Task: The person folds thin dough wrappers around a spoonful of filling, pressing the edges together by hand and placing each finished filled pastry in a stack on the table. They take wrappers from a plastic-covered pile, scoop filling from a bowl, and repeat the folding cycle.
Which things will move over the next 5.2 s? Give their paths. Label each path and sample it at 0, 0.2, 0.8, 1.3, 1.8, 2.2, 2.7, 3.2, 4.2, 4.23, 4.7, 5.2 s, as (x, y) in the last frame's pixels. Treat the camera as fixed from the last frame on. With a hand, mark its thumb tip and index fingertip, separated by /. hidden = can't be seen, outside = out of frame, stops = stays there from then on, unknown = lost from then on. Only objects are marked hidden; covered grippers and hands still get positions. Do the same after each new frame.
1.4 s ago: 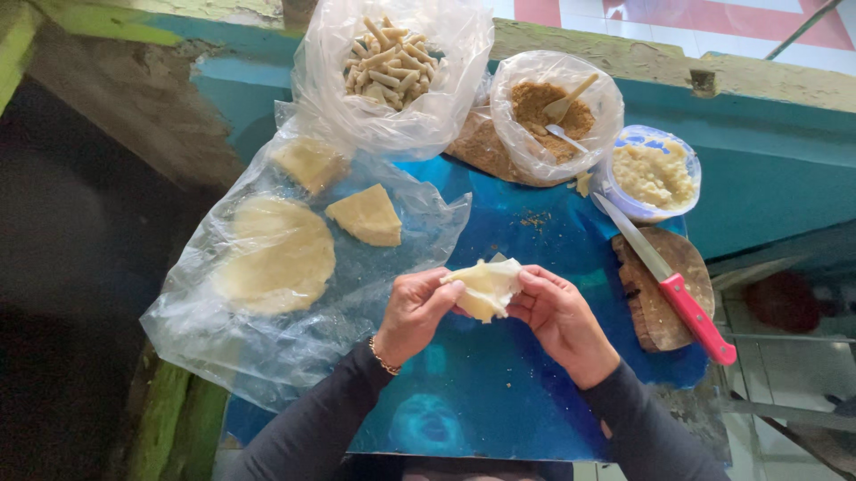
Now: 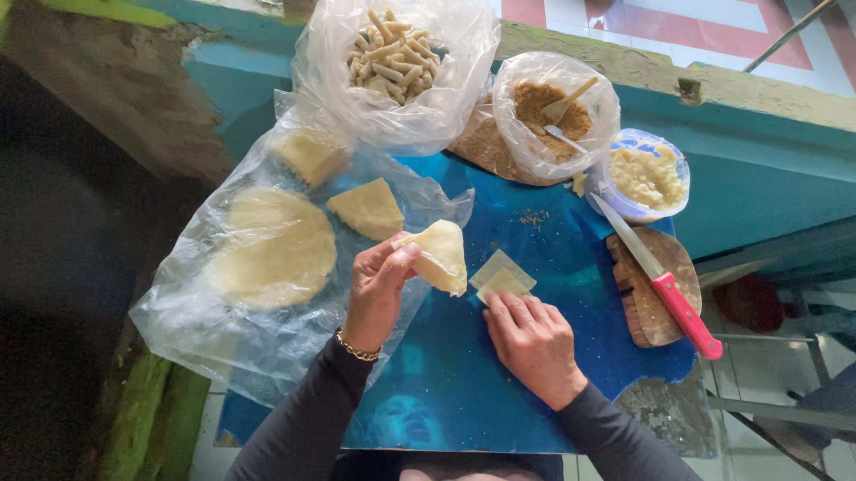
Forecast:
stack of wedge-shaped dough wrappers: (439, 257) (446, 262) (480, 297) (466, 292) (426, 255) (411, 242) (407, 241) (392, 224) (364, 211) stops
thin translucent dough wrapper: hidden hidden hidden (518, 287) (506, 308) (501, 313) (494, 301) (503, 305) (514, 313) stops
left hand: (412, 248)/(434, 248) (427, 254)/(445, 256) (481, 298)/(482, 298) (451, 286)/(460, 287) (405, 247)/(420, 245) (389, 232)/(405, 234) (383, 232)/(402, 229) (363, 216)/(377, 208) (438, 301)/(442, 284) (446, 310)/(450, 295) (463, 350)/(466, 342) (471, 347)/(487, 319)
right hand: (489, 314)/(491, 294) (488, 318)/(490, 291) (503, 307)/(507, 291) (544, 274)/(531, 270) (506, 337)/(497, 317) (509, 348)/(495, 321) (527, 308)/(528, 294) (498, 330)/(497, 305) (665, 203)/(637, 198) (665, 209)/(639, 201) (651, 215)/(643, 204) (605, 249)/(579, 233)

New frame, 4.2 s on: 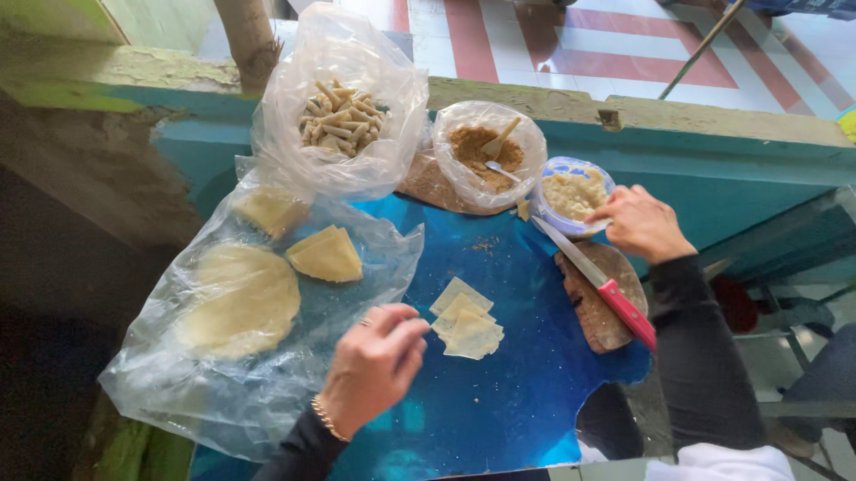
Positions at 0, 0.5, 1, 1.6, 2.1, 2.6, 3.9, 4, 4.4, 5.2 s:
left hand: (415, 342)/(417, 327) (439, 381)/(442, 372) (448, 377)/(459, 347) (458, 382)/(463, 349) (457, 382)/(464, 349) (456, 383)/(461, 348) (459, 386)/(461, 344) (459, 387)/(461, 344) (456, 387)/(461, 345) (449, 384)/(456, 343)
right hand: (613, 224)/(590, 221) (603, 232)/(595, 223) (559, 267)/(532, 255) (507, 325)/(466, 304) (499, 309)/(461, 287) (499, 283)/(462, 268) (507, 153)/(511, 147) (508, 151)/(508, 147) (514, 166)/(510, 164) (523, 170)/(524, 163)

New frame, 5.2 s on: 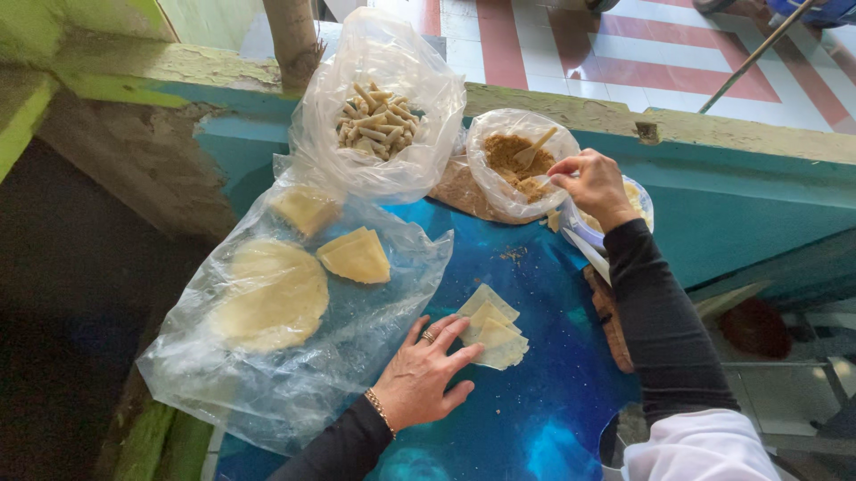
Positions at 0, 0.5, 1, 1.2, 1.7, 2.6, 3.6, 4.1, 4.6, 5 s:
small white plastic spoon: (543, 180) (547, 206) (517, 333) (510, 334) (511, 337) (534, 291) (503, 173) stops
left hand: (467, 390)/(477, 350) (467, 369)/(471, 342) (479, 334)/(480, 311) (489, 337)/(485, 307) (474, 351)/(471, 332) (468, 357)/(460, 354) (481, 359)/(479, 354) (476, 364)/(486, 354) (479, 348)/(484, 344) (484, 339)/(484, 331)
right hand: (553, 179)/(553, 172) (567, 208)/(562, 201) (522, 335)/(515, 329) (517, 336)/(515, 330) (527, 339)/(525, 331) (552, 296)/(548, 288) (511, 347)/(515, 340) (506, 359)/(501, 340) (499, 350)/(495, 342) (497, 338)/(496, 330)

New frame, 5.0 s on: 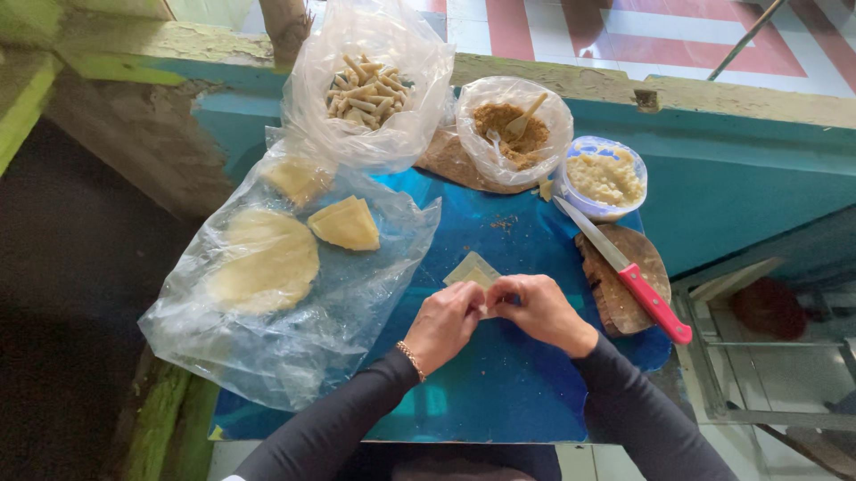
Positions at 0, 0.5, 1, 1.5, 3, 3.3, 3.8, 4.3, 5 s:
right hand: (492, 310)/(491, 302) (487, 314)/(488, 305) (489, 313)/(488, 306) (488, 304)/(494, 293) (493, 307)/(488, 294) (495, 308)/(491, 298) (515, 332)/(485, 305) stops

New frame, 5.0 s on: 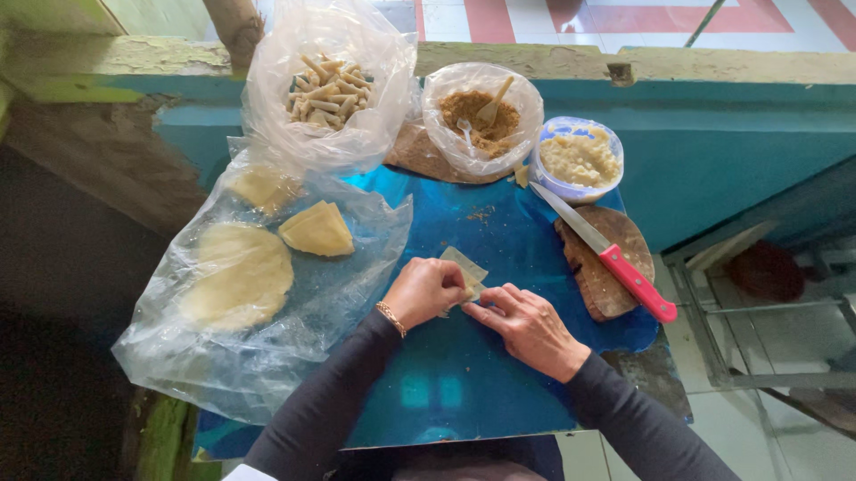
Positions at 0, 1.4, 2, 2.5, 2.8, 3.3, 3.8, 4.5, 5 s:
thin translucent dough wrapper: (468, 293) (469, 296) (465, 288) (461, 283) (457, 282) (447, 271) (306, 68) hidden hidden
left hand: (465, 293)/(458, 288) (471, 296)/(463, 291) (460, 284)/(457, 285) (459, 290)/(447, 288) (454, 284)/(443, 286) (451, 273)/(444, 270) (331, 57)/(312, 36) (442, 333)/(446, 321) (445, 334)/(451, 318)
right hand: (499, 323)/(465, 304) (494, 323)/(460, 310) (493, 323)/(460, 308) (490, 323)/(458, 309) (490, 325)/(459, 310) (493, 327)/(458, 308) (497, 326)/(458, 305) (586, 238)/(567, 218) (611, 194)/(597, 184)

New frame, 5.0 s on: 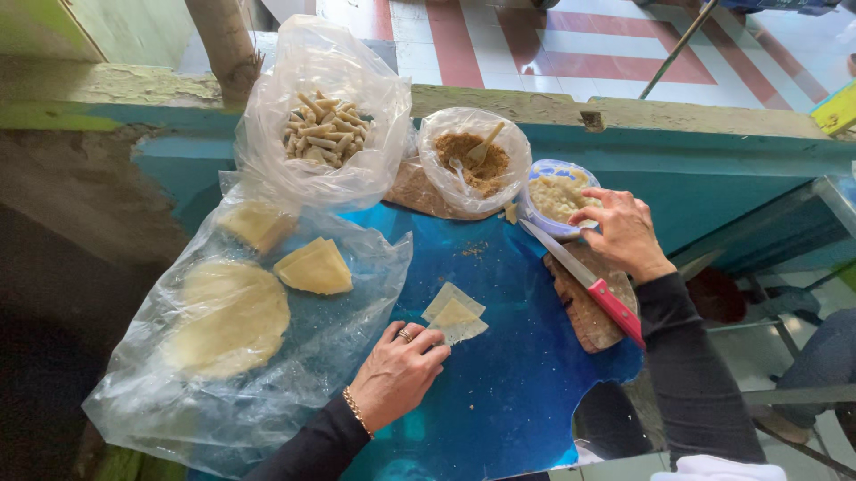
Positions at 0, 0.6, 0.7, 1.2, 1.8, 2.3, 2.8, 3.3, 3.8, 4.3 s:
wooden spoon: (483, 147) (483, 147) (483, 147) (483, 147) (483, 147) (489, 147) (490, 153) (473, 149) (455, 145) (456, 149)
left hand: (438, 370)/(444, 354) (453, 374)/(449, 358) (451, 373)/(449, 352) (448, 364)/(451, 336) (451, 371)/(454, 339) (448, 378)/(450, 347) stops
right hand: (588, 229)/(575, 219) (500, 314)/(453, 304) (495, 315)/(460, 299) (490, 293)/(451, 281) (548, 261)/(561, 237) (506, 134)/(504, 125) (503, 133)/(512, 138) (458, 176)/(454, 175) (457, 118)/(456, 116) (476, 165)/(486, 166)

